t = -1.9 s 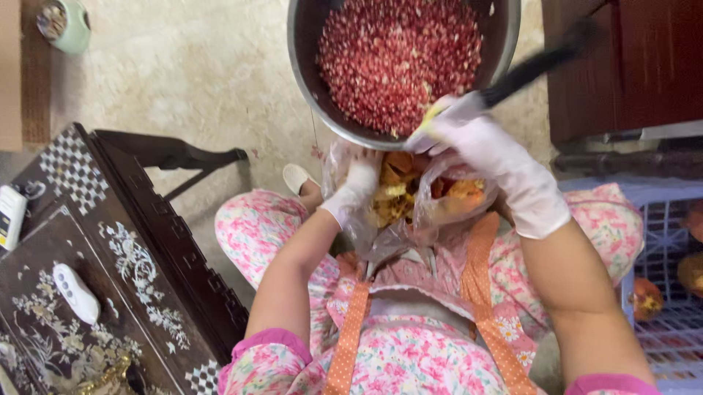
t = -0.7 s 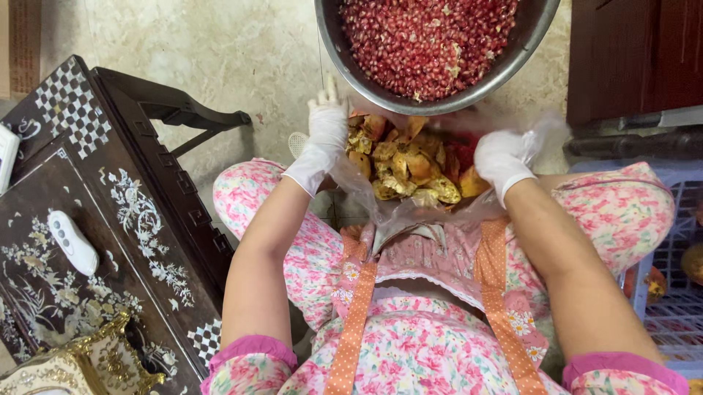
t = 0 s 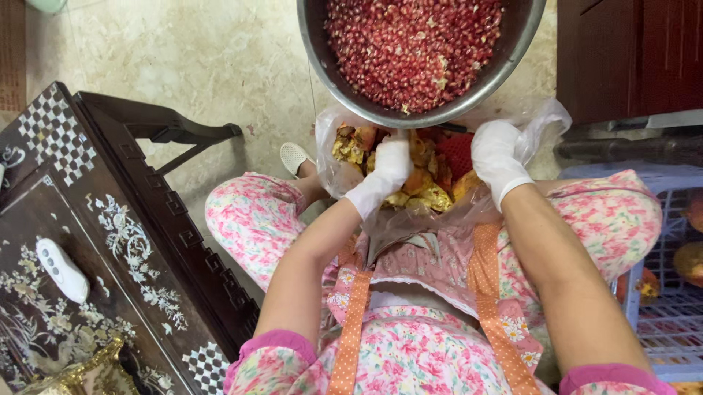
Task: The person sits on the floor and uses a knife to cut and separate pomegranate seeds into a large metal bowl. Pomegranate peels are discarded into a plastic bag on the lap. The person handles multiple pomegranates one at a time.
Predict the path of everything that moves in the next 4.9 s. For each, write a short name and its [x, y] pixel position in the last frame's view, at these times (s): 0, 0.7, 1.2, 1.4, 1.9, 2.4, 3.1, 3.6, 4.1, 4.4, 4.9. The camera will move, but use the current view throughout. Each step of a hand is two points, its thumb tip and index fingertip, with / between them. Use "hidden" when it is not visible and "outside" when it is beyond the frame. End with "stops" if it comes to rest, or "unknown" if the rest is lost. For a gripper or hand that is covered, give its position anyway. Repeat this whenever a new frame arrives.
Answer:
black-handled kitchen knife: [464, 129] [469, 103] [498, 84] [502, 86] [500, 85] [547, 23] [461, 30] [471, 26] [479, 26] [480, 26] [470, 28]
small pale pomegranate chunk: [439, 75] [439, 75] [439, 75] [439, 75] [409, 37] [403, 51] [423, 64] [426, 58] [430, 53] [428, 55] [434, 58]
left hand: [406, 153]/[398, 126] [407, 93]/[425, 57] [408, 66]/[437, 10] [398, 20]/outside [408, 70]/[404, 44] [403, 48]/[406, 33] [417, 56]/[420, 53] [418, 62]/[420, 43] [423, 73]/[425, 37] [426, 86]/[426, 37] [432, 67]/[424, 53]
right hand: [486, 138]/[487, 138] [474, 125]/[476, 126] [458, 107]/[451, 107] [463, 110]/[455, 111] [457, 121]/[441, 114] [481, 61]/[478, 44] [437, 62]/[436, 63] [437, 58]/[436, 57] [440, 55]/[439, 52] [441, 54]/[439, 52] [440, 59]/[437, 57]

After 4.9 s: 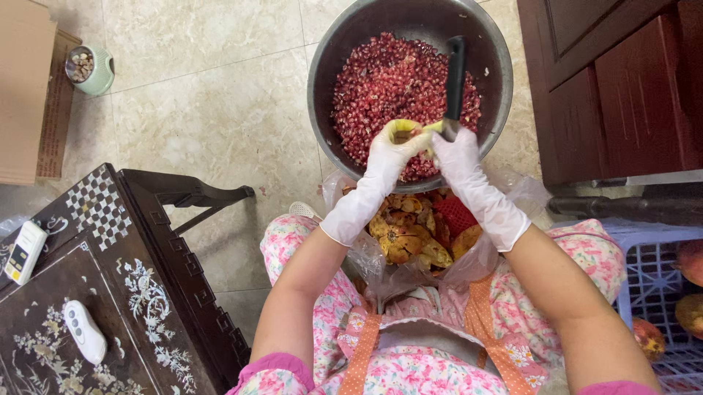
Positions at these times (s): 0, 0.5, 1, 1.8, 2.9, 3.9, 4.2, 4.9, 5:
black-handled kitchen knife: [453, 112] [452, 114] [451, 114] [445, 115] [469, 107] [453, 110] [454, 112] stops
small pale pomegranate chunk: [426, 136] [426, 140] [427, 141] [422, 143] [440, 128] [436, 138] [440, 136] stops
left hand: [424, 140]/[417, 129] [415, 137]/[423, 123] [416, 137]/[418, 129] [414, 142]/[416, 132] [423, 161]/[427, 139] [418, 143]/[419, 140] [422, 153]/[422, 141] [418, 155]/[417, 147] [415, 152]/[415, 142]
right hand: [431, 134]/[428, 133] [429, 132]/[427, 135] [430, 131]/[426, 133] [423, 142]/[422, 139] [445, 124]/[437, 125] [423, 145]/[433, 135] [426, 143]/[434, 134] stops

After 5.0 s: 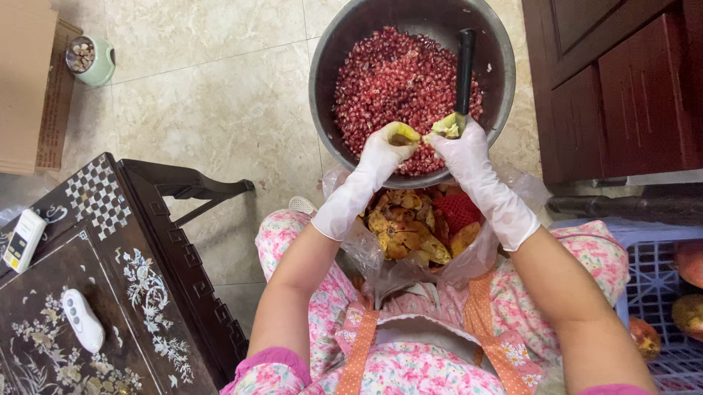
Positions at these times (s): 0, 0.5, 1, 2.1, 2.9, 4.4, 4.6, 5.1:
black-handled kitchen knife: [462, 105] [432, 147] [449, 152] [506, 99] [580, 90] [529, 111] [528, 107] [527, 103]
small pale pomegranate chunk: [446, 129] [441, 170] [464, 195] hidden hidden hidden hidden hidden
left hand: [418, 148]/[418, 138] [383, 122]/[382, 112] [401, 136]/[406, 133] [430, 203]/[432, 198] [406, 81]/[407, 80] [360, 107]/[367, 97] [355, 87]/[355, 78] [366, 62]/[363, 63]
right hand: [431, 137]/[441, 128] [436, 192]/[436, 183] [447, 187]/[452, 180] [489, 111]/[472, 118] [548, 79]/[535, 52] [521, 97]/[518, 66] [523, 97]/[520, 64] [522, 96]/[513, 64]

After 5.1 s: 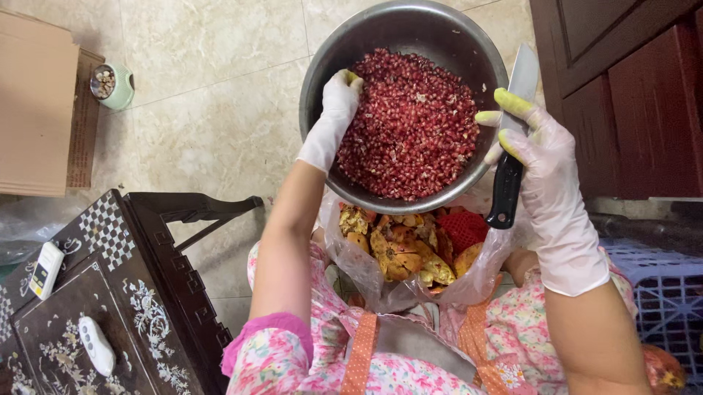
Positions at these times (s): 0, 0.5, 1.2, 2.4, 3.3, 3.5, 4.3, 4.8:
black-handled kitchen knife: [513, 138] [516, 133] [532, 128] [517, 144] [528, 140] [490, 136] [479, 193] [479, 193]
left hand: [362, 84]/[360, 84] [386, 100]/[386, 96] [382, 81]/[388, 69] [372, 123]/[380, 119] [386, 132]/[393, 121] [390, 162]/[403, 153] [392, 227]/[393, 215] [399, 204]/[405, 190]
right hand: [506, 133]/[498, 98] [507, 129]/[499, 95] [517, 122]/[510, 90] [506, 133]/[498, 99] [512, 132]/[559, 56] [486, 152]/[503, 92] [592, 222]/[582, 212] outside

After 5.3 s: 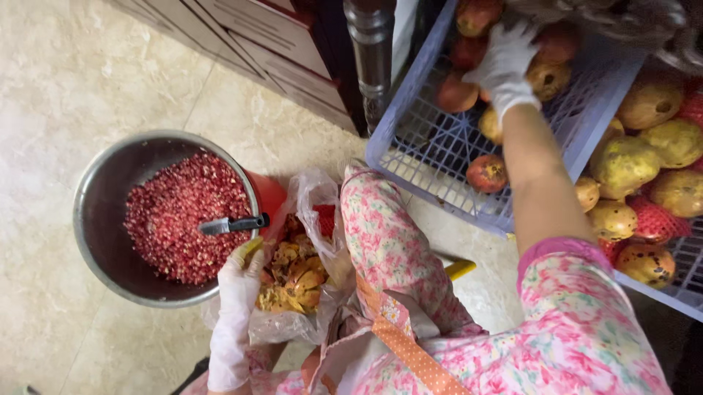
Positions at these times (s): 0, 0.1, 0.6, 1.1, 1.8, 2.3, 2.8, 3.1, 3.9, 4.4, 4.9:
black-handled kitchen knife: [234, 224] [234, 224] [234, 224] [250, 231] [235, 217] [292, 249] [277, 248] [270, 248] [273, 240] [288, 240] [256, 237]
yellow-red pomegranate: [505, 42] [494, 63] [358, 174] [172, 272] [160, 295] [182, 278] [177, 270] [193, 259] [214, 260] [202, 257] [210, 258]
left hand: [261, 256]/[259, 243] [262, 255]/[258, 241] [265, 244]/[264, 225] [182, 255]/[209, 228] [173, 265]/[202, 228] [192, 254]/[215, 224] [228, 254]/[195, 229] [255, 245]/[198, 231] [210, 259]/[222, 231] [245, 244]/[203, 229] [202, 249]/[244, 221]
right hand: [465, 79]/[503, 24] [463, 84]/[494, 36] [396, 130]/[387, 127] [255, 224]/[242, 199] [254, 212]/[241, 203] [259, 228]/[239, 212] [255, 235]/[239, 212] [245, 243]/[231, 213] [264, 239]/[243, 227] [261, 225]/[245, 207] [257, 226]/[244, 213]

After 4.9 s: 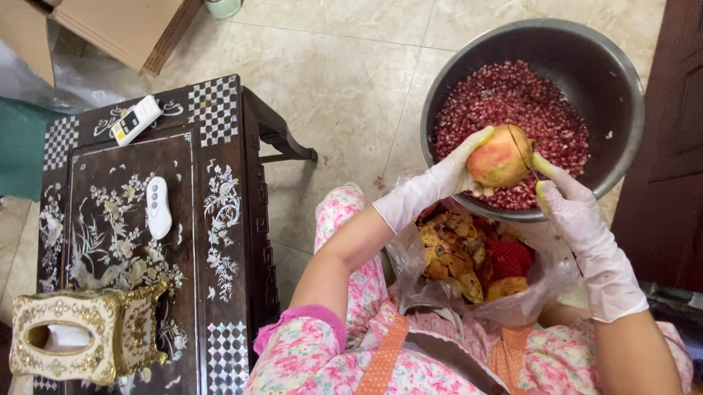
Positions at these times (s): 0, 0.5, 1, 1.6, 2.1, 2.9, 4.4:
black-handled kitchen knife: [551, 200] [560, 214] [555, 214] [554, 215] [551, 228] [543, 219] [574, 228]
yellow-red pomegranate: [500, 156] [506, 159] [507, 157] [509, 173] [514, 180] [495, 139] [495, 139]
pomegranate crown piece: hidden hidden hidden hidden [560, 146] [524, 150] [552, 156]
left hand: [482, 135]/[517, 161] [506, 157]/[504, 132] [488, 129]/[506, 137] [505, 146]/[520, 161] [518, 171]/[513, 149] [518, 136]/[529, 146] [536, 150]/[532, 146]
right hand: [539, 186]/[536, 162] [539, 192]/[541, 165] [544, 187]/[540, 162] [537, 192]/[546, 161] [582, 165]/[558, 180] [544, 169]/[533, 184] [592, 161]/[572, 185]

